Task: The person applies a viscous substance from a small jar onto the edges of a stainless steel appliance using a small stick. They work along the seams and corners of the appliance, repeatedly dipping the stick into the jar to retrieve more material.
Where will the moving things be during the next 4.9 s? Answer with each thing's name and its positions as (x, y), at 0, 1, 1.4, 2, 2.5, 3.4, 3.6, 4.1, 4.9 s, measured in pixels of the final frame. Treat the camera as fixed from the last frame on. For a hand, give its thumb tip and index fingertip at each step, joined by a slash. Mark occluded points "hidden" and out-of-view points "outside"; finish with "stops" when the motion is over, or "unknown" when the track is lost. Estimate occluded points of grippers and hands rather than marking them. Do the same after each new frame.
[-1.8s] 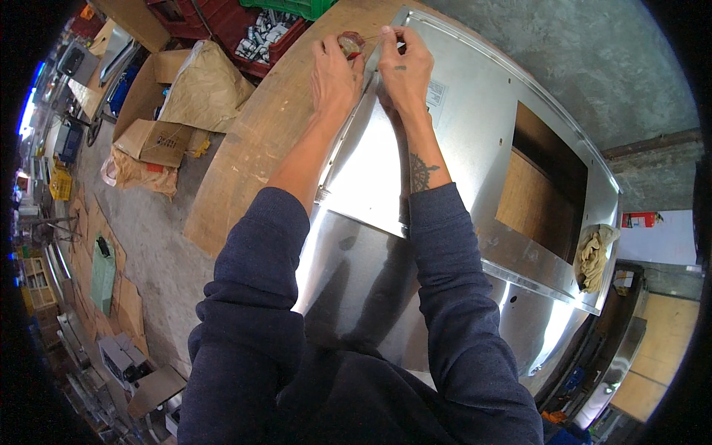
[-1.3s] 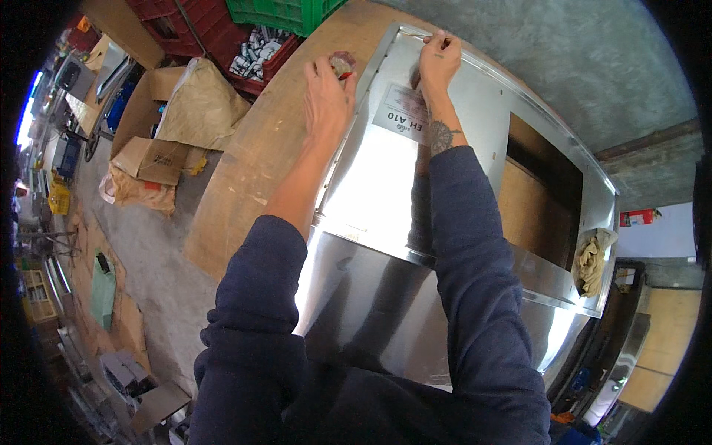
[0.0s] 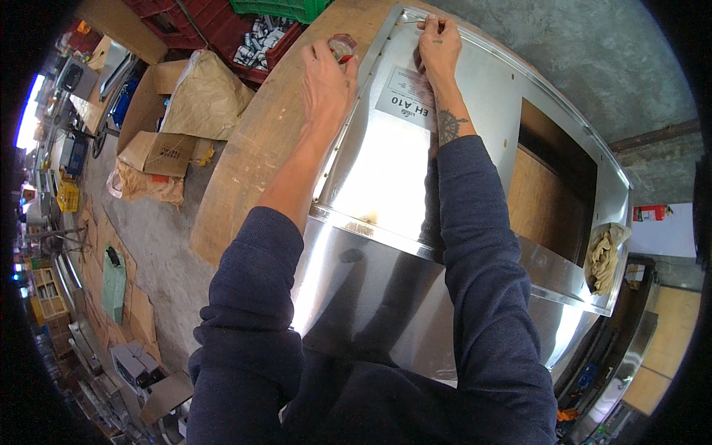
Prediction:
small wooden stick: (415, 21) (414, 21) (416, 13) (355, 39) (430, 3) (417, 12) (416, 12) (420, 12) (347, 41)
right hand: (431, 14)/(429, 20) (434, 14)/(430, 19) (435, 5)/(432, 11) (362, 33)/(362, 33) outside/(447, 3) (429, 5)/(431, 9) (429, 4)/(431, 9) (436, 4)/(438, 8) (356, 33)/(359, 33)

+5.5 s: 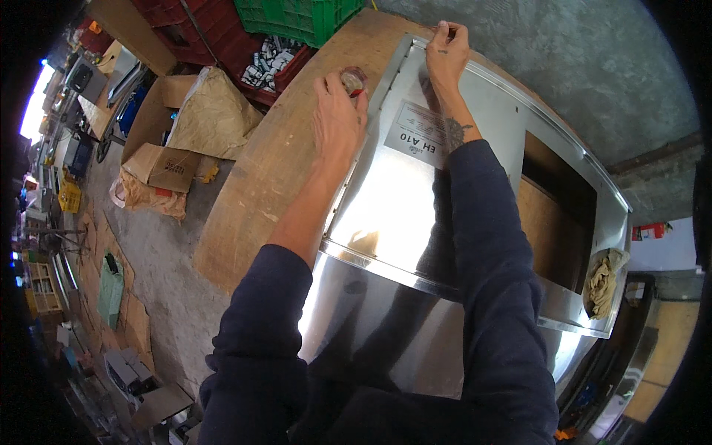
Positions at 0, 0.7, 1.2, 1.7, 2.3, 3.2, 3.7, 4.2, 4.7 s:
small wooden stick: (427, 28) (419, 31) (416, 30) (416, 31) (416, 31) (415, 31) (406, 38) (357, 76) (435, 33)
right hand: (442, 21)/(444, 25) (430, 23)/(430, 26) (427, 23)/(428, 25) (429, 23)/(430, 26) (428, 23)/(428, 26) (429, 24)/(431, 26) (418, 30)/(421, 33) (369, 67)/(373, 67) (448, 28)/(449, 33)

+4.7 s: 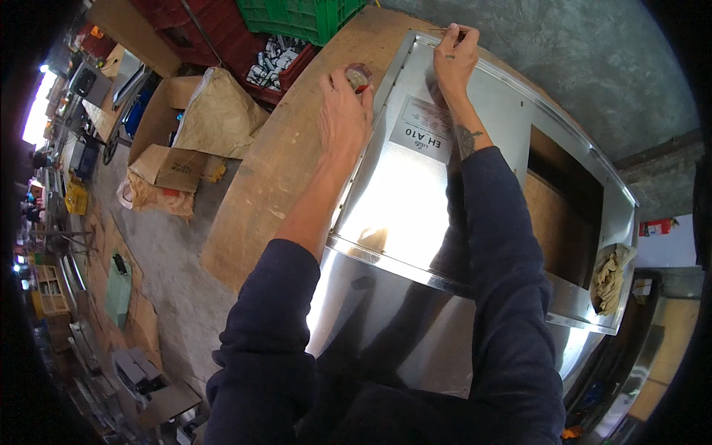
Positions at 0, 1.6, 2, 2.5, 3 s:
small wooden stick: (438, 29) (425, 37) (427, 33) (427, 33) (497, 54)
right hand: (451, 24)/(453, 28) (436, 29)/(440, 34) (438, 26)/(441, 30) (439, 25)/(442, 30) (506, 57)/(503, 62)

